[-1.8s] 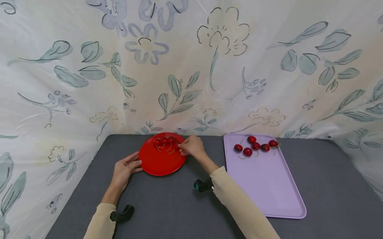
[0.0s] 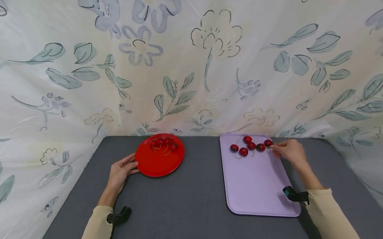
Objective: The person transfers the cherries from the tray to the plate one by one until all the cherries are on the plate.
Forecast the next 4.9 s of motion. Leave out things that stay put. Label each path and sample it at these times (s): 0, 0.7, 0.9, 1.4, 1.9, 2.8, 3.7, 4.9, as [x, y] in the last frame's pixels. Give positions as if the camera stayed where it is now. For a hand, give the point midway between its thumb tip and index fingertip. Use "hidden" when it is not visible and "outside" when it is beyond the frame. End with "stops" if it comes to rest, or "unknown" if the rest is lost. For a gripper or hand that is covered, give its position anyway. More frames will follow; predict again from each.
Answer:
red cherry: [268, 143] [268, 143] [270, 141] [276, 133] [254, 124] [184, 140] [163, 145] [165, 146]
right hand: [275, 150] [272, 153] [274, 151] [279, 142] [256, 132] [188, 149] [165, 153] [179, 140]

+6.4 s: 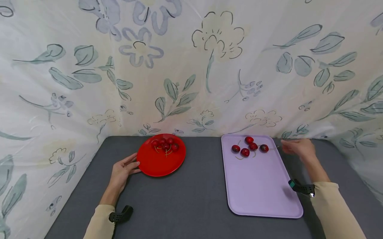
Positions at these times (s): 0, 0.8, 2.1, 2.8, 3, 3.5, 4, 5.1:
dark red cherry: [264, 148] [264, 148] [226, 148] [187, 148] [178, 150] [168, 151] stops
right hand: [285, 143] [280, 147] [239, 142] [199, 142] [192, 144] [183, 144] [181, 143] [196, 141]

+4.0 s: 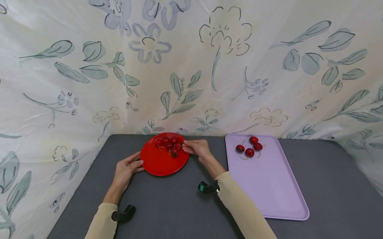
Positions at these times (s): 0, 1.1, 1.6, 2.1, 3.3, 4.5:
red cherry: [258, 147] [258, 147] [258, 147] [258, 147] [257, 138] [207, 140]
right hand: [185, 142] [200, 140] [238, 136] [261, 142] [259, 145] [212, 147]

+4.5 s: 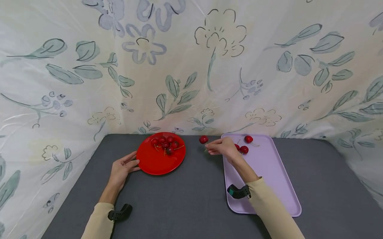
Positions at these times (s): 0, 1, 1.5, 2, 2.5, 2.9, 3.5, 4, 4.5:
red cherry: [203, 139] [163, 149] stops
right hand: [208, 146] [167, 157] [165, 156] [165, 156] [172, 143] [195, 134] [244, 131] [259, 144] [256, 146]

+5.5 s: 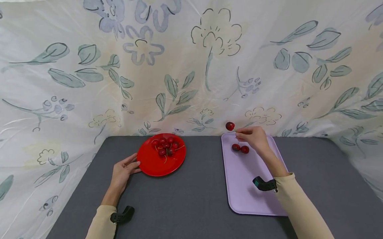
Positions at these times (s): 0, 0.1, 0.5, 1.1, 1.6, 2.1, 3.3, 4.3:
red cherry: [230, 126] [225, 127] [197, 136] [178, 149] stops
right hand: [238, 133] [233, 134] [204, 143] [184, 156] [182, 156] [186, 154] [242, 147] [243, 156]

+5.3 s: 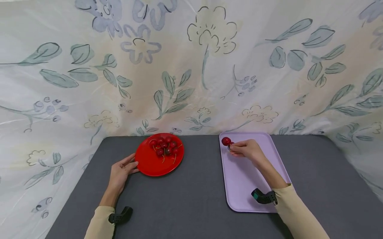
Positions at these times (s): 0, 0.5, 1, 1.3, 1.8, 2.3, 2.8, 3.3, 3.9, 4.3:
red cherry: [226, 141] [202, 143] [183, 148] [174, 151] [167, 154] [165, 155] [165, 157] stops
right hand: [232, 148] [208, 150] [188, 154] [180, 156] [173, 160] [171, 160] [172, 161] [177, 153] [207, 136] [233, 134]

